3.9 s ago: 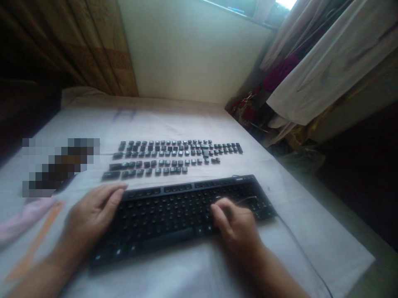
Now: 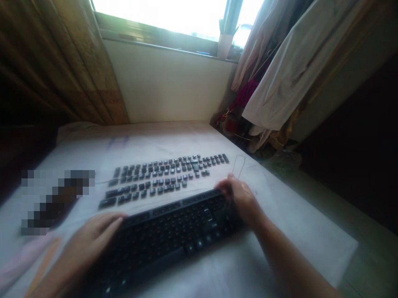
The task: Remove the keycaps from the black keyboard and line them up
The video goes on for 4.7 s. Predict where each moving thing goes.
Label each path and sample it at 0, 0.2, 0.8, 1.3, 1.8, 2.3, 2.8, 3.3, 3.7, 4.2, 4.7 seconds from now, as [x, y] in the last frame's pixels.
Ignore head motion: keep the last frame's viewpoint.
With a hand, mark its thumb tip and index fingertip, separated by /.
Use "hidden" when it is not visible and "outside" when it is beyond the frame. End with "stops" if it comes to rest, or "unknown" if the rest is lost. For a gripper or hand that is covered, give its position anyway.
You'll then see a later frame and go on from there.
wire keycap puller: [233, 184] [231, 199] [224, 220] [238, 214] [218, 240] [213, 219] [210, 206] [218, 183] [215, 181] [245, 186] [247, 201]
long black keycap: [211, 227] [211, 227] [211, 227] [214, 224] [187, 239] [186, 209] [188, 206] [193, 183] stops
left hand: [121, 219]/[125, 219] [117, 222]/[120, 221] [117, 221]/[119, 220] [117, 220]/[119, 219] [187, 257]/[185, 237] [170, 234]/[171, 231] [169, 232]/[169, 212] [167, 234]/[170, 219] [166, 232]/[170, 220] [183, 260]/[184, 233] [175, 253]/[183, 230]
right hand: [229, 172]/[215, 191] [216, 198]/[216, 210] [210, 215]/[212, 227] [225, 202]/[221, 219] [202, 229]/[199, 242] [198, 215]/[185, 207] [196, 204]/[190, 203] [200, 183]/[197, 181] [201, 182]/[196, 180] [244, 174]/[231, 193] [231, 205]/[230, 202]

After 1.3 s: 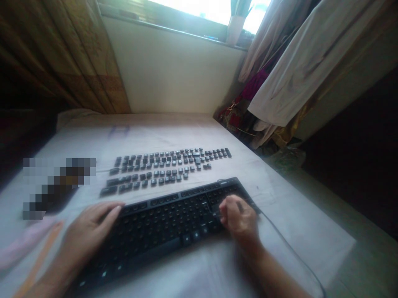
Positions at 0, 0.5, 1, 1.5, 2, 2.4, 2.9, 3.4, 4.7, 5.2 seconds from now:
wire keycap puller: [239, 207] [220, 231] [215, 211] [211, 198] [219, 176] [217, 175] [249, 180] [249, 195] [241, 204] [249, 206]
long black keycap: [216, 215] [189, 229] [190, 199] [190, 197] [194, 175] stops
left hand: [117, 207]/[120, 207] [187, 246]/[185, 226] [171, 223]/[172, 220] [170, 221]/[170, 202] [167, 223]/[171, 208] [166, 221]/[171, 209] [182, 248]/[184, 223] [174, 241]/[182, 220] [181, 243]/[184, 218] [181, 243]/[184, 218]
right hand: [227, 195]/[222, 211] [204, 220]/[200, 232] [200, 206]/[187, 197] [197, 196]/[191, 195] [201, 176]/[198, 173] [202, 175]/[197, 172] [249, 167]/[234, 187] [233, 198]/[232, 195] [230, 201]/[228, 212] [233, 201]/[232, 206]

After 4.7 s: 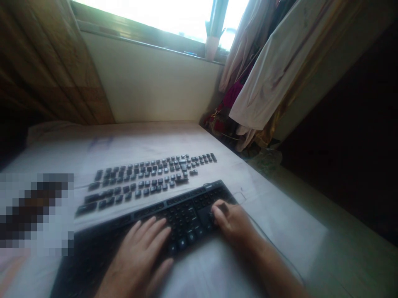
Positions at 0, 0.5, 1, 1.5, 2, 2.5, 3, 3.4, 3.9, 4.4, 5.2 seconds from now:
wire keycap puller: [225, 208] [232, 209] [231, 211] [221, 206] [218, 206] [225, 206] [229, 204] [205, 226] [200, 211] [192, 219] [212, 178]
small black keycap: [210, 217] [210, 217] [210, 217] hidden hidden hidden [209, 214] [183, 228] [177, 221] [172, 217] [195, 178]
left hand: [168, 257]/[171, 229] [168, 257]/[171, 229] [168, 257]/[171, 229] [167, 257]/[170, 229] [167, 256]/[171, 229] [167, 255]/[171, 229] [171, 257]/[174, 229] [177, 236]/[182, 229] [175, 234]/[183, 231] [176, 227]/[177, 221] [163, 226]/[167, 211]
right hand: [215, 206]/[214, 217] [217, 206]/[217, 211] [215, 213]/[216, 217] [212, 217]/[212, 222] [208, 215]/[211, 221] [212, 212]/[216, 216] [211, 210]/[213, 217] [186, 227]/[187, 237] [181, 218]/[177, 219] [174, 229]/[173, 222] [197, 181]/[194, 178]

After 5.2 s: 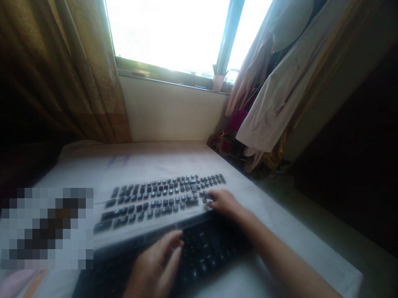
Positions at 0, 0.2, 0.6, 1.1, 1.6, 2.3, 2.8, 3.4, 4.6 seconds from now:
wire keycap puller: [223, 200] [221, 200] [221, 201] [219, 204] [251, 207] [249, 225] [241, 230] [243, 232] [215, 260]
small black keycap: hidden hidden hidden hidden hidden hidden hidden [232, 242] [196, 249]
left hand: [177, 251]/[180, 235] [176, 251]/[181, 234] [176, 250]/[181, 235] [175, 250]/[180, 235] [182, 285]/[186, 238] [166, 284]/[173, 239] [164, 286]/[168, 240] [165, 287]/[168, 241] [191, 260]/[188, 272]
right hand: [208, 203]/[205, 200] [206, 204]/[203, 199] [205, 203]/[198, 197] [201, 205]/[196, 202] [243, 202]/[239, 218] [237, 225]/[236, 230] [232, 230]/[231, 236] [232, 230]/[231, 238] [202, 250]/[200, 259]

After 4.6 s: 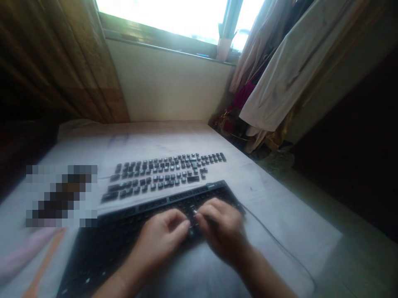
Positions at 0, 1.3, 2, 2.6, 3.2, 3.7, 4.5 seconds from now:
wire keycap puller: [213, 221] [224, 174] [239, 168] [245, 195] [245, 198] [249, 203] [214, 216]
small black keycap: [195, 213] [210, 174] stops
small black keycap: hidden hidden hidden hidden [234, 204] [229, 208] [196, 207]
left hand: [191, 222]/[188, 231] [182, 217]/[183, 223] [172, 223]/[171, 199] [168, 238]/[174, 202] [167, 245]/[173, 205] [182, 237]/[181, 207] [186, 225]/[188, 232]
right hand: [201, 214]/[199, 221] [211, 177]/[208, 174] [233, 162]/[224, 174] [238, 191]/[233, 198] [237, 193]/[233, 202] [238, 198]/[230, 208] [205, 212]/[195, 208]

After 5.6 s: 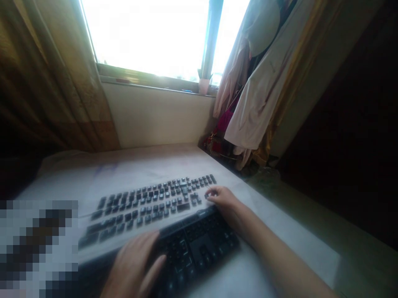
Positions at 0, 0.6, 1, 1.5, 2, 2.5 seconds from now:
wire keycap puller: [223, 197] [221, 198] [236, 198] [240, 216] [239, 226] [250, 222]
left hand: [156, 258]/[158, 236] [156, 258]/[158, 236] [158, 261]/[156, 233] [155, 295]/[164, 240] [157, 293]/[163, 239] [158, 294]/[164, 239]
right hand: [209, 199]/[205, 196] [204, 200]/[204, 197] [235, 190]/[226, 205] [231, 211]/[229, 224] [226, 220]/[227, 234] [239, 213]/[234, 230]

